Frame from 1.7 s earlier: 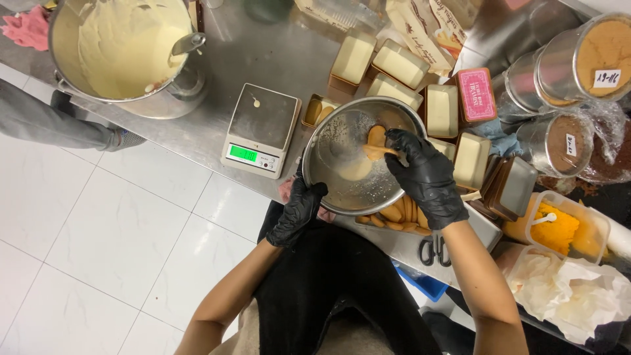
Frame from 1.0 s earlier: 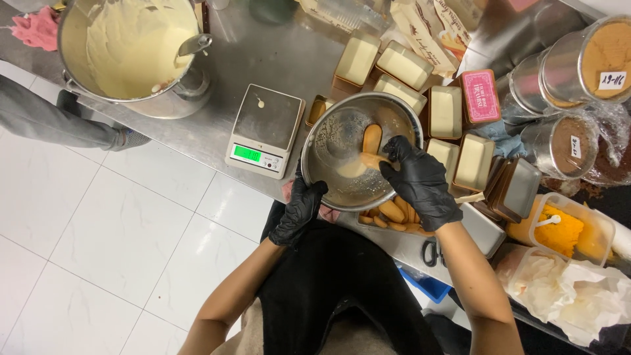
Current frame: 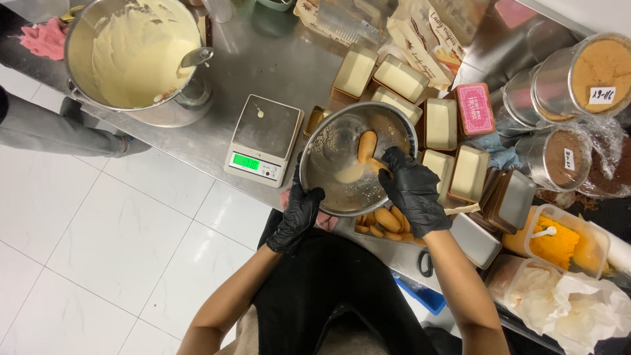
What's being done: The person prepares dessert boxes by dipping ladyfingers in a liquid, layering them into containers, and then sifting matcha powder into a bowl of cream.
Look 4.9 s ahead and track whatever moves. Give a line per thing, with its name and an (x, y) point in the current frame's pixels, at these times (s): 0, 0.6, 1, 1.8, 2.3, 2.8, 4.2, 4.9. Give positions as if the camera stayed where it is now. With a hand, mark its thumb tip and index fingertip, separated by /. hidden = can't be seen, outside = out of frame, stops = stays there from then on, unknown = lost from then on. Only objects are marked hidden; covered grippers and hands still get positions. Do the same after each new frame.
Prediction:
small steel mixing bowl: (359, 159) (358, 157) (345, 160) (333, 164) (332, 161) (353, 163) stops
ladyfinger biscuit: (378, 166) (377, 172) (447, 165) (438, 161) stops
ladyfinger biscuit: (367, 146) (367, 146) (367, 146) (367, 146) (367, 146) (365, 143) (325, 181) (334, 174)
left hand: (320, 194)/(307, 161) (319, 192)/(310, 166) (309, 193)/(297, 170) (299, 197)/(290, 177) (300, 197)/(291, 179) (320, 198)/(309, 173) (311, 197)/(304, 174) (313, 196)/(306, 175)
right hand: (380, 173)/(387, 154) (382, 174)/(393, 159) (464, 173)/(475, 164) (443, 162)/(452, 158) (443, 157)/(447, 152) (355, 160)/(368, 130) (342, 183)/(335, 178) (349, 169)/(341, 164)

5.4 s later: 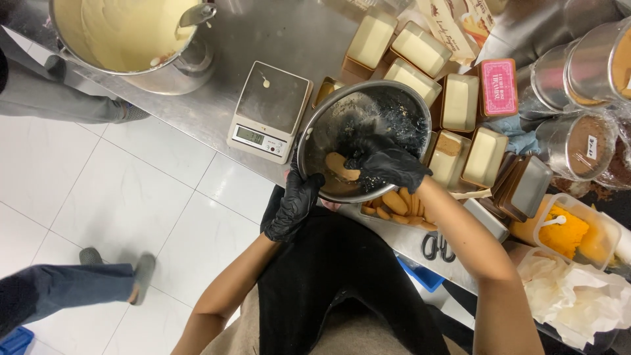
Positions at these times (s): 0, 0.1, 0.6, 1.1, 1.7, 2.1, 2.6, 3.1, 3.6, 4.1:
small steel mixing bowl: (364, 141) (362, 138) (366, 136) (363, 139) (356, 135) (362, 138) (357, 140) (356, 141) (348, 138) (348, 139)
ladyfinger biscuit: (341, 166) (345, 157) (339, 153) (332, 155) (337, 147) (343, 158) (336, 167) (367, 135) (366, 130) (374, 133)
left hand: (320, 178)/(312, 149) (319, 177)/(310, 148) (323, 175)/(302, 132) (322, 174)/(305, 140) (315, 176)/(304, 149) (319, 176)/(307, 143) (316, 179)/(306, 153) (316, 178)/(303, 149) (312, 176)/(296, 143) (311, 178)/(301, 150)
right hand: (358, 164)/(349, 144) (364, 157)/(352, 141) (354, 153)/(347, 143) (352, 159)/(342, 143) (347, 157)/(340, 132) (356, 159)/(349, 154) (348, 171)/(350, 161) (381, 135)/(374, 125) (386, 138)/(380, 123) (396, 141)/(397, 124)

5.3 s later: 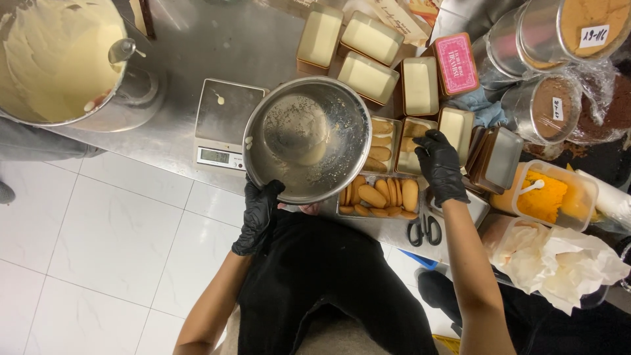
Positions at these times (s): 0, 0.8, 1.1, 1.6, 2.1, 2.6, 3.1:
small steel mixing bowl: (308, 140) (286, 135) (234, 123) (226, 112) (224, 100) stops
pale pink cloth: (309, 208) (309, 208) (309, 208) (309, 208) (265, 184) (253, 185) (234, 176)
left hand: (277, 183)/(270, 169) (261, 183)/(254, 171) (221, 175)/(220, 169) (234, 169)/(219, 154) (195, 202)/(195, 188) (93, 170)/(26, 175) (66, 129)/outside
right hand: (418, 151)/(417, 140) (414, 140)/(413, 137) (414, 151)/(418, 146) (374, 212)/(372, 193) (281, 195)/(276, 176) (277, 184)/(282, 172) (284, 180)/(290, 162)

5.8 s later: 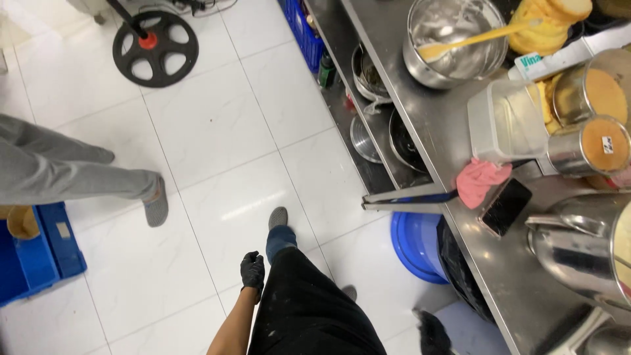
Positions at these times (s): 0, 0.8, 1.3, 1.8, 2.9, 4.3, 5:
large steel bowl with black base: (373, 72) (382, 107) (322, 233) outside outside outside outside
round metal sieve with tea leaves: (376, 73) (381, 109) (324, 234) outside outside outside outside
left hand: (260, 253)/(257, 249) (226, 195)/(229, 198) (274, 221)/(285, 204) (375, 312)/(384, 302) outside outside outside
right hand: (406, 304)/(405, 297) (381, 144)/(378, 146) (361, 254)/(361, 244) outside outside outside outside

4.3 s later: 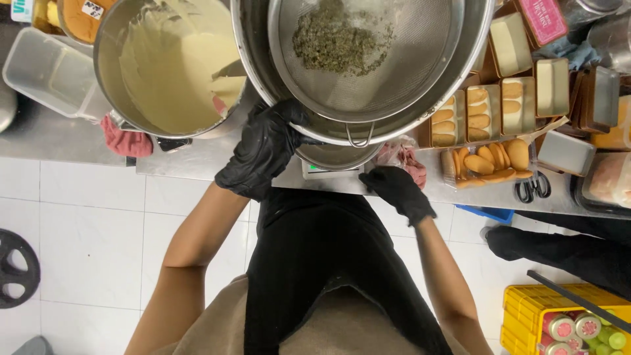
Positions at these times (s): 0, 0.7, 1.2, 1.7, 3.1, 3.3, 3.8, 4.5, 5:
large steel bowl with black base: (363, 44) (379, 45) (359, 26) outside (372, 69) (380, 79) (393, 101) (389, 64) (390, 85)
round metal sieve with tea leaves: (365, 39) (376, 57) (458, 72) (374, 130) (354, 146) (357, 155) (358, 152) (361, 147) (355, 152)
left hand: (298, 126)/(302, 118) (324, 135)/(318, 113) (314, 102)/(309, 86) (278, 53)/(266, 29) (312, 117)/(255, 46) (315, 110)/(267, 41) (287, 82)/(288, 40) (307, 95)/(273, 40) (271, 69)/(270, 25)
right hand: (372, 182)/(364, 176) (389, 134)/(383, 144) (463, 157)/(452, 161) (403, 175)/(389, 190) (384, 151)/(379, 152) (390, 151)/(384, 152) (390, 153)/(385, 153) (395, 148)/(389, 152) (376, 160)/(377, 160)

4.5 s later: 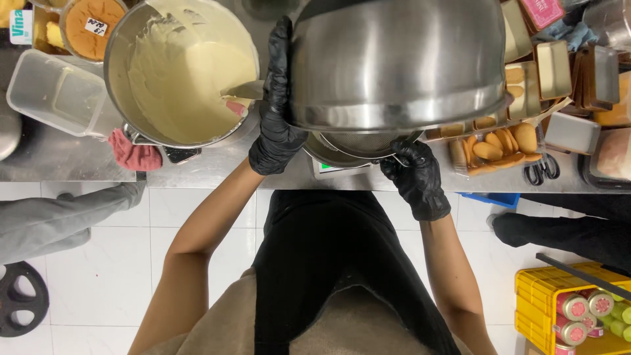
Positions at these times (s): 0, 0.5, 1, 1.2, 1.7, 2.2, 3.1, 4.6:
large steel bowl with black base: (398, 59) (400, 80) (393, 62) (387, 71) (384, 81) (345, 16) (379, 18) (371, 22)
round metal sieve with tea leaves: (370, 144) (365, 150) (360, 155) (358, 152) (356, 157) (371, 111) (365, 108) (347, 110)
left hand: (317, 98)/(281, 46) (281, 74)/(276, 31) (282, 81)/(276, 37) (308, 98)/(292, 56) (322, 107)/(299, 60) (274, 80)/(252, 49) (281, 79)/(257, 50) (279, 82)/(253, 46)
right hand: (405, 142)/(398, 146) (386, 155)/(386, 156) (396, 152)/(391, 155) (392, 154)/(390, 153) (386, 156)/(386, 157) (398, 154)/(390, 158) (397, 151)/(388, 153) (376, 138)/(378, 156)

